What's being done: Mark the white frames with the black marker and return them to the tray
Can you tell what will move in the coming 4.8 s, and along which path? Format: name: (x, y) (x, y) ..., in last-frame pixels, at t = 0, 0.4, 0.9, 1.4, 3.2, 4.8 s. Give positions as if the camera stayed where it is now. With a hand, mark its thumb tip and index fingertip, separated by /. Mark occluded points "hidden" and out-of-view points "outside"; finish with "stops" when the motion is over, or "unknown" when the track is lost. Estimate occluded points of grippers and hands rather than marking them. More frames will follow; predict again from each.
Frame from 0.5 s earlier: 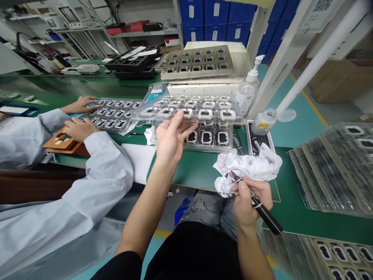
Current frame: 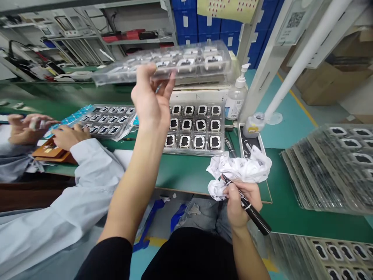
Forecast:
black marker: (247, 205) (245, 204) (247, 204) (245, 203) (241, 204) (229, 203)
clear plastic tray of white frames: (183, 82) (185, 65) (189, 68) (188, 67) hidden hidden
right hand: (230, 183)/(233, 185) (228, 182)/(231, 184) (229, 182)/(233, 184) (228, 182)/(233, 184) (224, 187)/(230, 187) (211, 182)/(210, 181)

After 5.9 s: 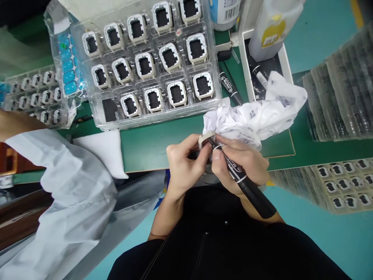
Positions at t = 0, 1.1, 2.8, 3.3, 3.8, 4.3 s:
black marker: (242, 178) (249, 176) (247, 180) (249, 179) (250, 179) (254, 179)
white watch frame: (207, 141) (206, 142) (204, 142) (203, 143) (196, 139) (109, 111)
left hand: (217, 144)/(208, 151) (223, 143)/(210, 148) (227, 149)/(213, 148) (222, 152)/(209, 147) (216, 147)/(205, 145) (99, 97)/(95, 105)

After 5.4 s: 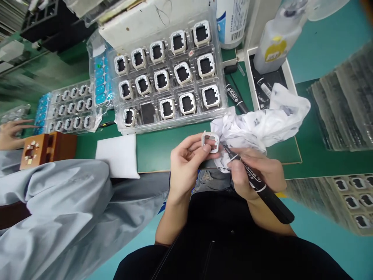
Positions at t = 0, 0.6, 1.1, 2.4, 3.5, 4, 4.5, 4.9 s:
black marker: (258, 184) (251, 181) (251, 180) (252, 181) (252, 181) (258, 181) (263, 180) (263, 179)
white watch frame: (210, 142) (214, 147) (216, 147) (216, 147) (213, 146) (212, 146) (143, 111) (148, 112)
left hand: (217, 143)/(207, 136) (229, 148)/(219, 144) (221, 147)/(219, 146) (221, 149)/(220, 146) (231, 149)/(219, 139) (231, 147)/(209, 139) (151, 109)/(130, 110) (148, 113)/(141, 115)
right hand: (227, 159)/(234, 164) (222, 155)/(222, 159) (222, 154)/(223, 156) (225, 154)/(223, 158) (225, 158)/(228, 157) (227, 157)/(233, 156) (230, 157)/(235, 163) (230, 157)/(238, 157)

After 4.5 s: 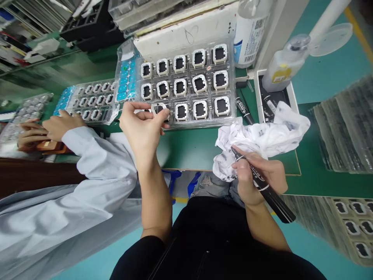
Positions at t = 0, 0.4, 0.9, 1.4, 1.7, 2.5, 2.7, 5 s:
black marker: (263, 185) (263, 185) (264, 185) (264, 185) (261, 185) (254, 179) (255, 179) (270, 183)
white watch frame: (181, 111) (181, 111) (180, 110) (208, 140) (213, 142) (221, 149) (222, 149) (211, 142)
left hand: (166, 110)/(148, 110) (163, 114)/(157, 115) (171, 111)/(173, 114) (217, 141)/(208, 133) (228, 144)/(217, 141) (230, 150)/(226, 151) (231, 149)/(226, 153) (219, 139)/(205, 135)
right hand: (234, 161)/(238, 167) (234, 162)/(241, 162) (234, 162)/(247, 161) (241, 164)/(247, 164) (237, 163)/(242, 164) (229, 154)/(232, 154) (229, 154)/(232, 155) (238, 159)/(247, 162)

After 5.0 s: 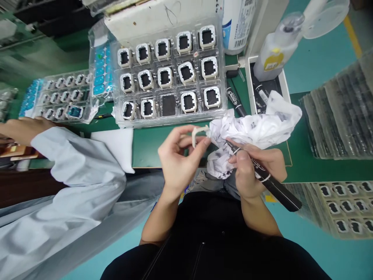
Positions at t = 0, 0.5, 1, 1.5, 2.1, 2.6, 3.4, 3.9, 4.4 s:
black marker: (263, 176) (263, 175) (262, 175) (262, 175) (264, 176) (252, 175) stops
white watch frame: (201, 137) (168, 102) stops
white watch frame: (188, 102) (188, 102) (188, 102) (180, 101) (208, 134) (215, 143) stops
left hand: (210, 133)/(196, 129) (168, 104)/(160, 105) (178, 101)/(174, 110) (178, 98)/(170, 107) (223, 136)/(210, 133) (230, 145)/(220, 146) (225, 146)/(222, 146) (221, 146)/(220, 150) (224, 147)/(220, 149)
right hand: (231, 153)/(240, 156) (233, 153)/(243, 156) (231, 155)/(241, 156) (232, 154)/(242, 155) (235, 155)/(243, 155) (223, 153)/(229, 153) (225, 148)/(229, 149) (224, 152)/(227, 149) (225, 152)/(228, 150)

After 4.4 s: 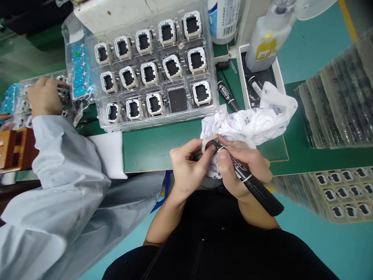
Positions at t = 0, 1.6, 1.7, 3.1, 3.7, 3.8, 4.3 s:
black marker: (248, 177) hidden (259, 175) (260, 178) (256, 177) (253, 175) (248, 174)
white watch frame: (210, 144) (195, 127) (181, 106) hidden (177, 99) stops
white watch frame: (202, 93) (202, 93) (202, 93) (185, 97) (205, 138) (208, 140) (210, 141)
left hand: (218, 145)/(215, 148) (209, 130)/(187, 120) (193, 112)/(167, 110) (183, 89)/(172, 100) (222, 139)/(206, 137) (227, 143)/(215, 137) (222, 142)/(216, 143)

